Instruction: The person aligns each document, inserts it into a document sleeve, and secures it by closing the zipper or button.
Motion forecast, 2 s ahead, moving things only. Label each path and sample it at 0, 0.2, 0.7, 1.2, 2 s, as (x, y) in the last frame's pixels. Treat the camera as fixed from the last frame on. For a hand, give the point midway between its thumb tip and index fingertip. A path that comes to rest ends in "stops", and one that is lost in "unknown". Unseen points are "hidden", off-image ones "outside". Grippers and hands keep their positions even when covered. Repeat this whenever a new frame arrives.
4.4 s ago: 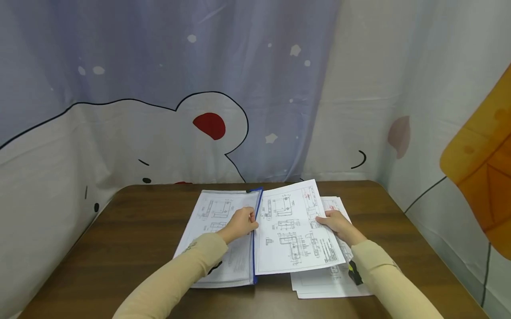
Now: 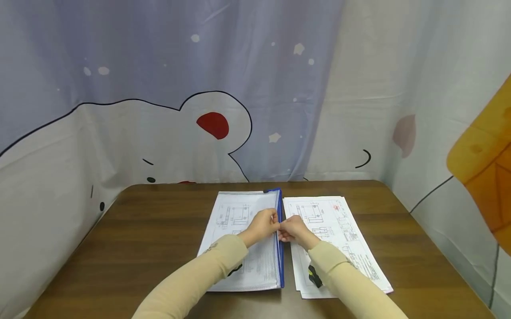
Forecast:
clear document sleeve with blue zipper: (244, 239) (243, 239) (242, 238) (239, 239) (220, 242)
white technical drawing sheet: (247, 238) (245, 238) (243, 237) (240, 238) (221, 240)
left hand: (273, 223) (272, 223) (269, 221) (266, 221) (256, 235)
right hand: (275, 228) (277, 229) (275, 229) (269, 229) (285, 211)

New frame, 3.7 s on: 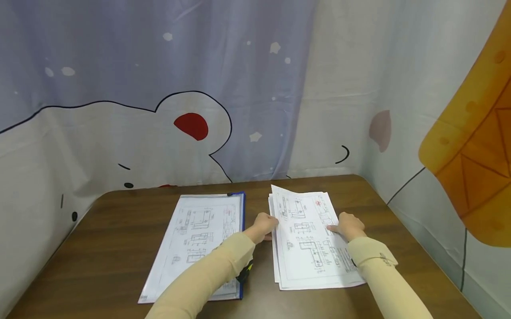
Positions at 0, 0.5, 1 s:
white technical drawing sheet: (310, 237) (305, 229) (300, 216)
left hand: (275, 222) (273, 219) (267, 214)
right hand: (331, 226) (333, 223) (322, 210)

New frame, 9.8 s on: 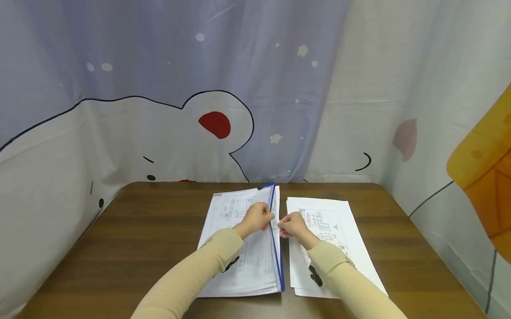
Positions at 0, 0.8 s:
clear document sleeve with blue zipper: (241, 241) (229, 239)
white technical drawing sheet: (250, 239) (231, 238)

